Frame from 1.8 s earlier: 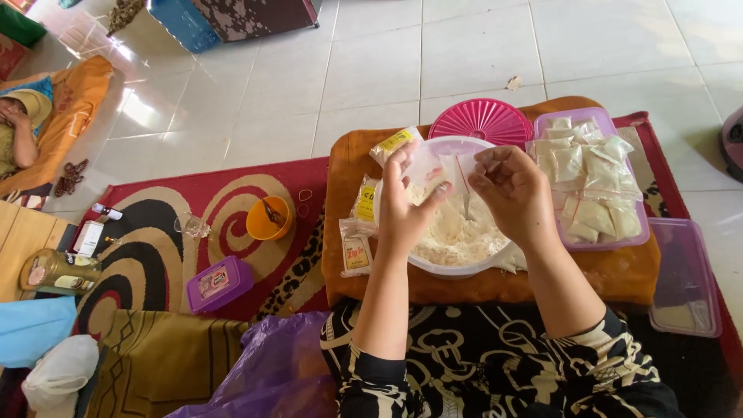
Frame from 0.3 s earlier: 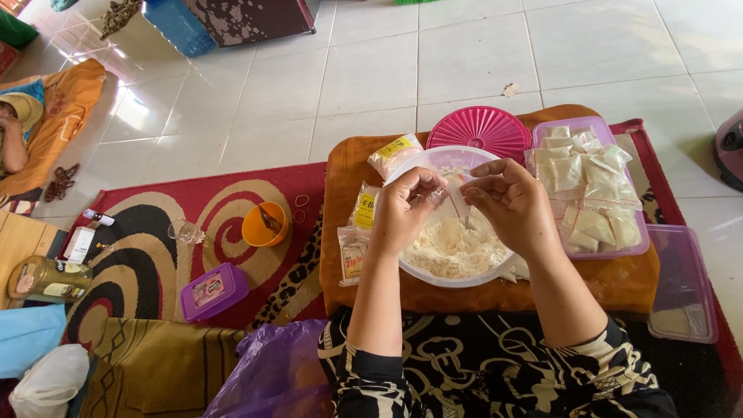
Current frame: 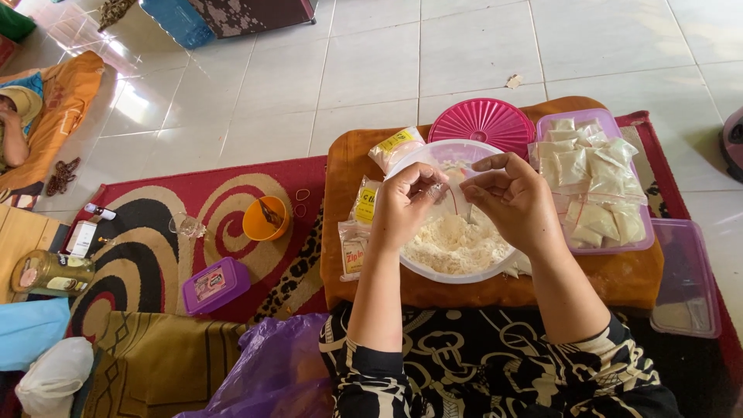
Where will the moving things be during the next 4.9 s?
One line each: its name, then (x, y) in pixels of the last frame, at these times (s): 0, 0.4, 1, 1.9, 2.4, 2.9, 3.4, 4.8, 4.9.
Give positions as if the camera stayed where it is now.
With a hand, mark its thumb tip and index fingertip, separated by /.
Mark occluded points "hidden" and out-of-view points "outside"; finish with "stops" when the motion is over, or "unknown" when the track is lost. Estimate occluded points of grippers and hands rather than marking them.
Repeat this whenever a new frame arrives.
small clear zip bag: (449, 192) (451, 191) (455, 191) (454, 189) (456, 190) (450, 194) (446, 188) (441, 204) (443, 205)
left hand: (445, 183)/(446, 180) (446, 182)/(447, 180) (451, 187)/(450, 184) (473, 196)/(453, 204) (452, 199)/(447, 204) (452, 191)/(447, 193) (438, 183)/(436, 185) (462, 224)/(438, 192) (461, 221)/(443, 192)
right hand: (469, 192)/(478, 167) (467, 192)/(476, 168) (467, 195)/(475, 169) (464, 199)/(483, 195) (468, 192)/(470, 203) (453, 209)/(459, 207) (464, 191)/(476, 199) (458, 211)/(459, 214) (456, 205)/(452, 213)

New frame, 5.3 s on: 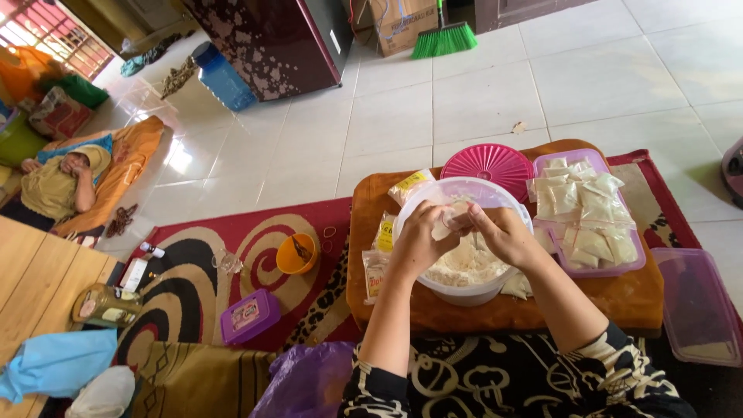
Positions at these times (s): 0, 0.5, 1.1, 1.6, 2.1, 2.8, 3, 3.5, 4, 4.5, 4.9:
small clear zip bag: (450, 219) (442, 215) (412, 205) (413, 205) (416, 200) (418, 200) (419, 202) (435, 207) (431, 208) (419, 200) (416, 199)
metal spoon: hidden hidden hidden hidden (496, 197) (521, 183) (519, 186) (514, 169) (464, 209) (495, 189) (464, 229)
left hand: (462, 232)/(449, 211) (455, 225)/(444, 210) (428, 205)/(418, 202) (435, 203)/(424, 200) (435, 205)/(422, 199) (435, 201)/(423, 198) (438, 203)/(427, 199) (455, 217)/(433, 211) (447, 211)/(437, 202) (434, 201)/(426, 194) (432, 202)/(427, 190)
right hand: (462, 205)/(456, 232) (463, 207)/(446, 213) (464, 221)/(462, 198) (461, 224)/(465, 217) (511, 189)/(513, 170) (541, 173)/(553, 148) (540, 175)/(551, 152) (541, 157)/(558, 134) (475, 223)/(477, 214) (518, 190)/(511, 179) (479, 226)/(479, 233)

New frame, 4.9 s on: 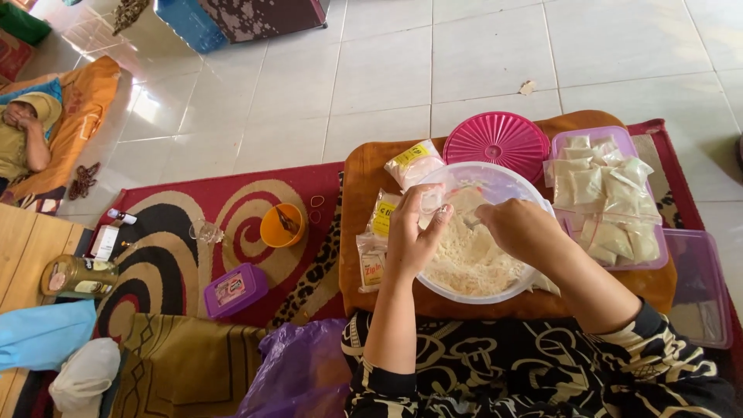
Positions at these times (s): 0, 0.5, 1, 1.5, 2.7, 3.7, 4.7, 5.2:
small clear zip bag: (431, 201) (430, 203) (430, 200) (436, 200) (439, 205) (451, 213) (438, 202) (444, 205)
metal spoon: (477, 221) (492, 198) (555, 193) (559, 190) (559, 185) (487, 225) hidden hidden
left hand: (451, 206)/(444, 189) (454, 204)/(442, 192) (450, 206)/(440, 192) (454, 208)/(443, 194) (460, 212)/(446, 200) (468, 224)/(459, 202) (460, 207)/(447, 199) (463, 212)/(451, 205)
right hand: (494, 218)/(493, 226) (518, 187)/(512, 171) (591, 177)/(612, 153) (603, 171)/(613, 169) (612, 162)/(611, 162) (511, 232)/(497, 237) (476, 214)/(474, 200) (470, 231)/(473, 231)

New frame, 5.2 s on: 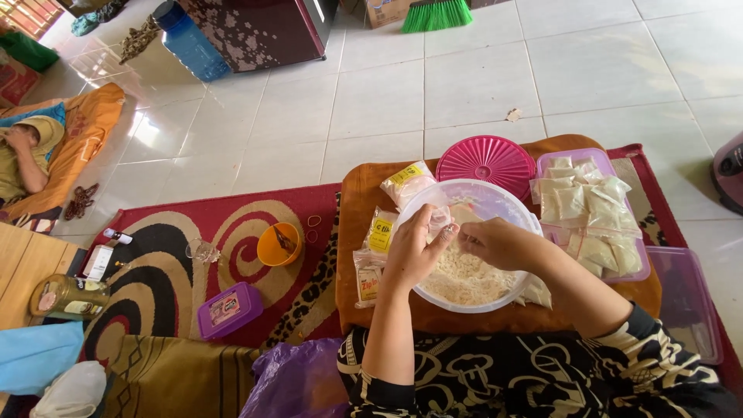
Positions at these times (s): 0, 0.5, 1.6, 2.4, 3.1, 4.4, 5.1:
metal spoon: hidden (468, 230) (547, 203) (504, 222) (472, 242) (538, 197) (481, 239)
left hand: (457, 227)/(445, 221) (457, 225)/(442, 224) (470, 246)/(449, 215) (445, 225)/(438, 213) (447, 220)/(435, 213) (461, 236)/(440, 229) (455, 233)/(444, 224)
right hand: (464, 247)/(467, 247) (474, 209)/(472, 211) (588, 180)/(592, 177) (549, 244)/(532, 241) (471, 225)/(469, 228) (588, 171)/(575, 182) (507, 251)/(491, 247)

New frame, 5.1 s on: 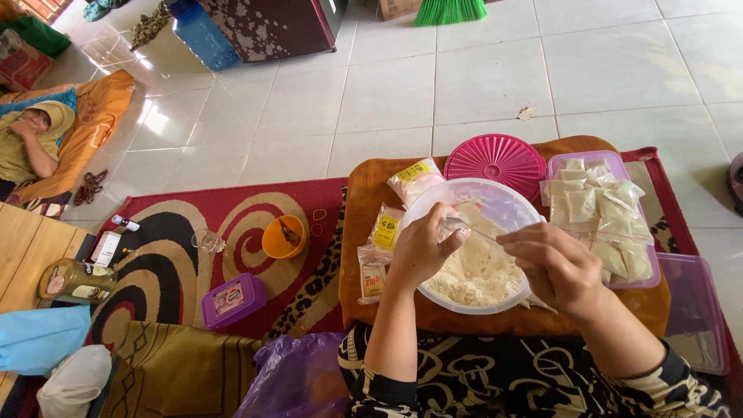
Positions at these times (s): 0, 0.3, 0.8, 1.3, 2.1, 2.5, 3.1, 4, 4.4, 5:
small clear zip bag: (452, 228) (435, 214) (433, 218) (436, 216) (446, 225) (440, 216) (433, 216) (449, 223) (438, 226) (419, 215)
metal spoon: (492, 239) (523, 213) (473, 253) (534, 204) (487, 235) (557, 216) (469, 231) (492, 215) (479, 239) (463, 251)
left hand: (465, 232)/(453, 222) (451, 218)/(444, 211) (456, 221)/(438, 212) (456, 225)/(440, 207) (467, 232)/(450, 197) (462, 226)/(444, 212) (460, 226)/(442, 209) (471, 233)/(444, 230) (463, 230)/(443, 216) (431, 216)/(432, 209)
right hand: (519, 252)/(501, 247) (573, 224)/(553, 226) (477, 232)/(476, 240) (582, 175)/(566, 184) (512, 246)/(496, 246) (626, 206)/(595, 210) (480, 211)/(473, 210) (530, 195)/(514, 206) (505, 256)/(493, 253) (464, 231)/(466, 229)

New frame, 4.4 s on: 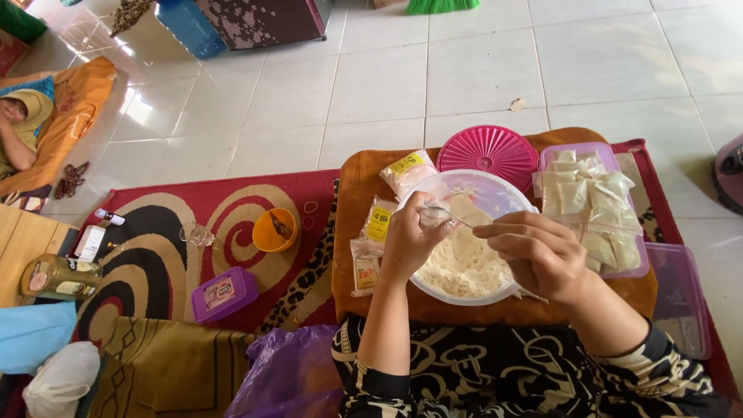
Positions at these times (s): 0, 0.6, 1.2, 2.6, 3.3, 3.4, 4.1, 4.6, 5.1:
small clear zip bag: (433, 216) (414, 205) (433, 209) (425, 199) (420, 208) (417, 205) (450, 213) stops
metal spoon: (476, 229) (457, 241) (529, 200) (526, 194) (459, 237) (468, 229) (546, 184) (482, 209) (493, 220)
left hand: (458, 220)/(438, 205) (426, 206)/(427, 199) (457, 219)/(435, 214) (439, 206)/(429, 199) (446, 217)/(431, 201) (444, 215)/(428, 198) (468, 228)/(447, 213) (464, 220)/(443, 208) (457, 214)/(451, 205)
right hand: (502, 246)/(490, 243) (458, 221)/(461, 219) (570, 167)/(561, 174) (585, 209)/(568, 201) (464, 208)/(459, 214) (480, 198)/(471, 204) (606, 154)/(596, 160) (513, 195)/(500, 204) (537, 233)/(535, 235)

